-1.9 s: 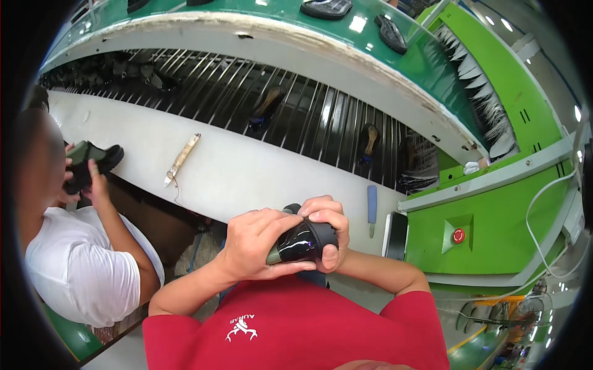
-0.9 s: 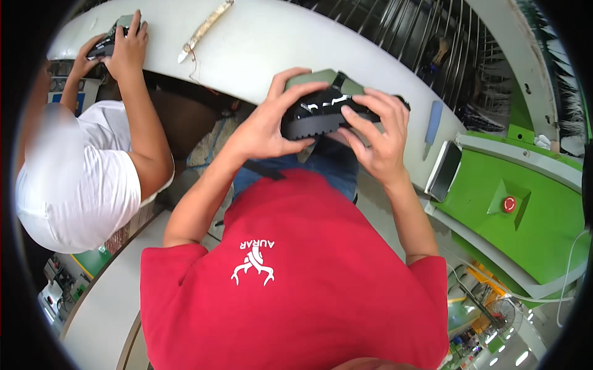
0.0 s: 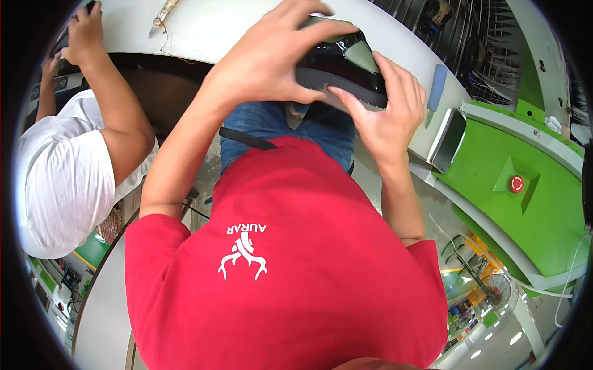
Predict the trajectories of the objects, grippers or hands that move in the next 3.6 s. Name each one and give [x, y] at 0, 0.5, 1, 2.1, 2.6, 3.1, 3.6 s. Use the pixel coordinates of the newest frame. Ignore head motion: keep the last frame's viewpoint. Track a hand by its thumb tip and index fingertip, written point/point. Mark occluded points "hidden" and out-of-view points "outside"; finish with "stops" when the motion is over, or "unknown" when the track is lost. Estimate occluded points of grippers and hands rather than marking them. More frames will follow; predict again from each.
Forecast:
black patent shoe with sole on green last: [341, 65] [362, 76] [408, 63] [362, 52] [361, 51] hidden hidden
left hand: [328, 84]/[354, 34] [354, 96]/[382, 53] [375, 102]/[395, 27] [328, 62]/[330, 20] [325, 57]/[326, 17] [320, 34]/[322, 14] [330, 42]/[326, 23]
right hand: [339, 91]/[378, 55] [363, 110]/[389, 74] [370, 136]/[438, 60] [353, 86]/[418, 47] [352, 84]/[413, 51] unknown

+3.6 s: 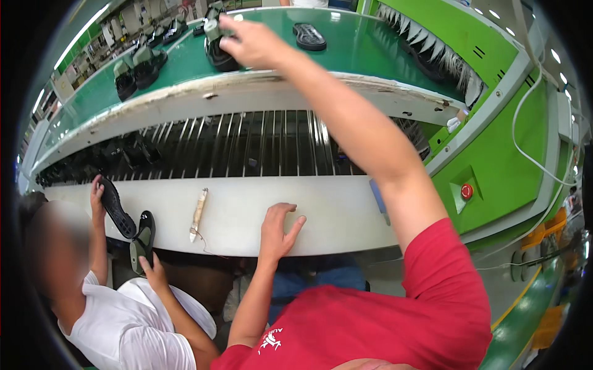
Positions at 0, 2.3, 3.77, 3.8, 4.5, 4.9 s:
black rubber sole: [309, 36] [352, 195] [295, 218] [295, 218] [312, 193] [314, 178]
black patent shoe upper on green last: [342, 151] [342, 151] [360, 181] [359, 184] [342, 204] [326, 221]
left hand: [301, 219]/[293, 208] [339, 177]/[331, 160] [280, 173]/[277, 174] [279, 175]/[275, 173] [303, 168]/[296, 149] [332, 200]/[307, 158]
right hand: [217, 46]/[220, 18] [358, 173]/[357, 161] [364, 179]/[363, 170] [355, 188]/[357, 176] [341, 258]/[352, 207] [329, 277]/[337, 223]

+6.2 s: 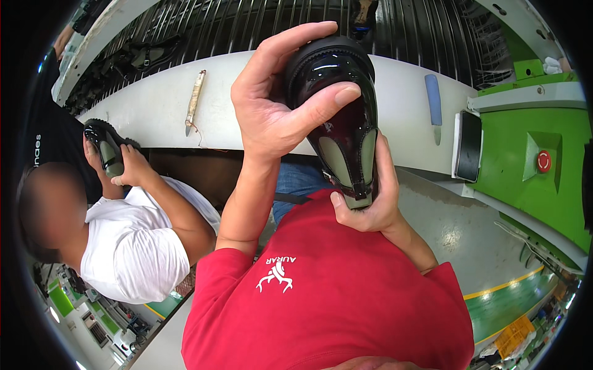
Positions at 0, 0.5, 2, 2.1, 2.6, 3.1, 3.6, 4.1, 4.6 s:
black rubber sole: [320, 54] [319, 54] [378, 69] [376, 71] [334, 66] [297, 134] [309, 154] [285, 119] [324, 122]
black patent shoe upper on green last: [340, 125] [338, 126] [425, 104] [422, 104] [383, 91] [286, 189] [290, 201] [272, 160] [312, 177]
left hand: [354, 91]/[323, 24] [350, 92]/[316, 26] [366, 96]/[359, 47] [361, 99]/[355, 55] [326, 91]/[314, 56] [226, 151]/[260, 117] [228, 161]/[268, 123] [192, 125]/[219, 92] [285, 175]/[260, 100]
right hand: [342, 193]/[370, 119] [339, 194]/[366, 122] [422, 174]/[417, 108] [422, 175]/[414, 108] [374, 177]/[401, 92] [317, 189]/[330, 124] [311, 161]/[308, 142] [325, 246]/[333, 184] [374, 204]/[368, 209]

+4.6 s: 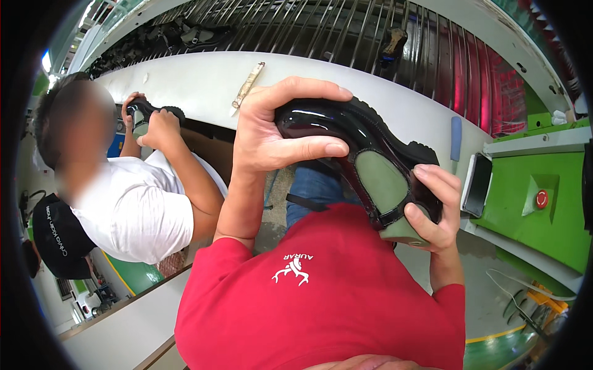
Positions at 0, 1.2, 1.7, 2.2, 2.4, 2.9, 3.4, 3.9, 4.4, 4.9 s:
black rubber sole: [380, 125] [329, 154] [354, 148] [407, 171] [394, 154] [409, 108] [416, 111] [420, 110] [429, 117] [362, 163]
black patent shoe upper on green last: [366, 162] [368, 144] [388, 139] [409, 140] [398, 121] [361, 107] [375, 106] [387, 108] [398, 120] [359, 140]
left hand: [344, 156]/[337, 92] [297, 71]/[343, 66] [336, 135]/[329, 58] [372, 167]/[360, 75] [409, 156]/[404, 46] [378, 125]/[374, 71] [388, 132]/[380, 78] [394, 134]/[388, 78] [403, 153]/[401, 91] [318, 170]/[341, 157]
right hand: [398, 208]/[398, 205] [403, 204]/[430, 161] [440, 175]/[435, 148] [434, 153]/[441, 114] [390, 136]/[389, 83] [445, 88]/[399, 60] [440, 86]/[399, 66] [444, 91]/[403, 72] [448, 110]/[415, 83] [390, 163]/[388, 128]

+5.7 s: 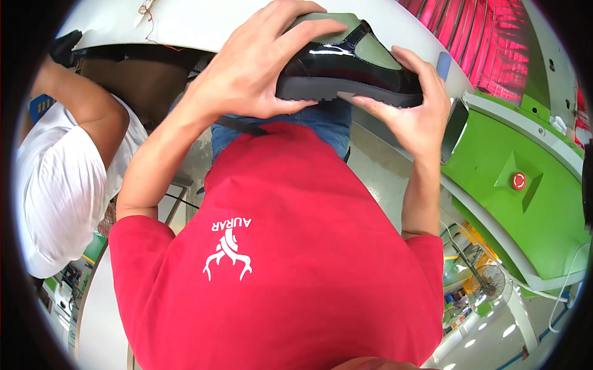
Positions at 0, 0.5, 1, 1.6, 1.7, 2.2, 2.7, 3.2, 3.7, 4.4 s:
black rubber sole: [345, 92] [367, 97] [439, 77] [351, 37] [350, 37] [343, 39] hidden hidden hidden hidden
black patent shoe upper on green last: [345, 57] [357, 60] [421, 43] [373, 20] [372, 20] [366, 22] hidden hidden hidden hidden
black patent shoe upper on green last: outside outside outside outside outside outside outside outside outside [410, 31]
left hand: [322, 76]/[346, 19] [365, 93]/[400, 56] [401, 117]/[424, 30] [335, 34]/outside [335, 33]/outside [331, 35]/outside unknown
right hand: [359, 97]/[396, 51] [375, 111]/[405, 80] [383, 142]/[447, 64] [366, 72]/[440, 35] [365, 72]/[439, 35] [364, 71]/[430, 40] unknown

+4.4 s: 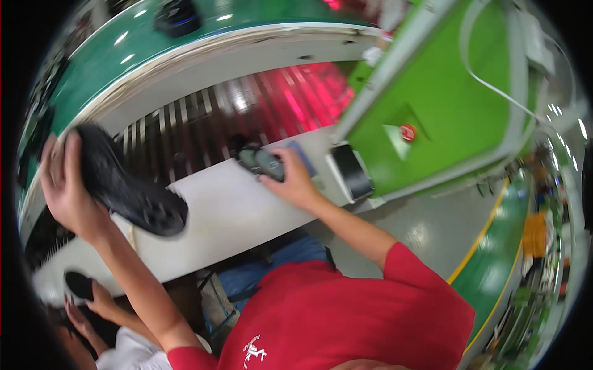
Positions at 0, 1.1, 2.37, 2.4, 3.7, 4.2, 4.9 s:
black rubber sole: [128, 185] [223, 219] [208, 214] [208, 213] [189, 214] stops
black patent shoe upper on green last: [259, 160] [255, 164] [249, 163] [248, 161] [226, 239] stops
left hand: [74, 143]/[58, 137] [205, 205]/[205, 197] [169, 185]/[175, 179] [169, 185]/[175, 179] [220, 217]/[185, 193] [220, 217]/[186, 194] [216, 221]/[188, 198]
right hand: [263, 177]/[273, 152] [224, 198]/[229, 202] [255, 178]/[265, 143] [255, 178]/[265, 143] [260, 271]/[250, 220] stops

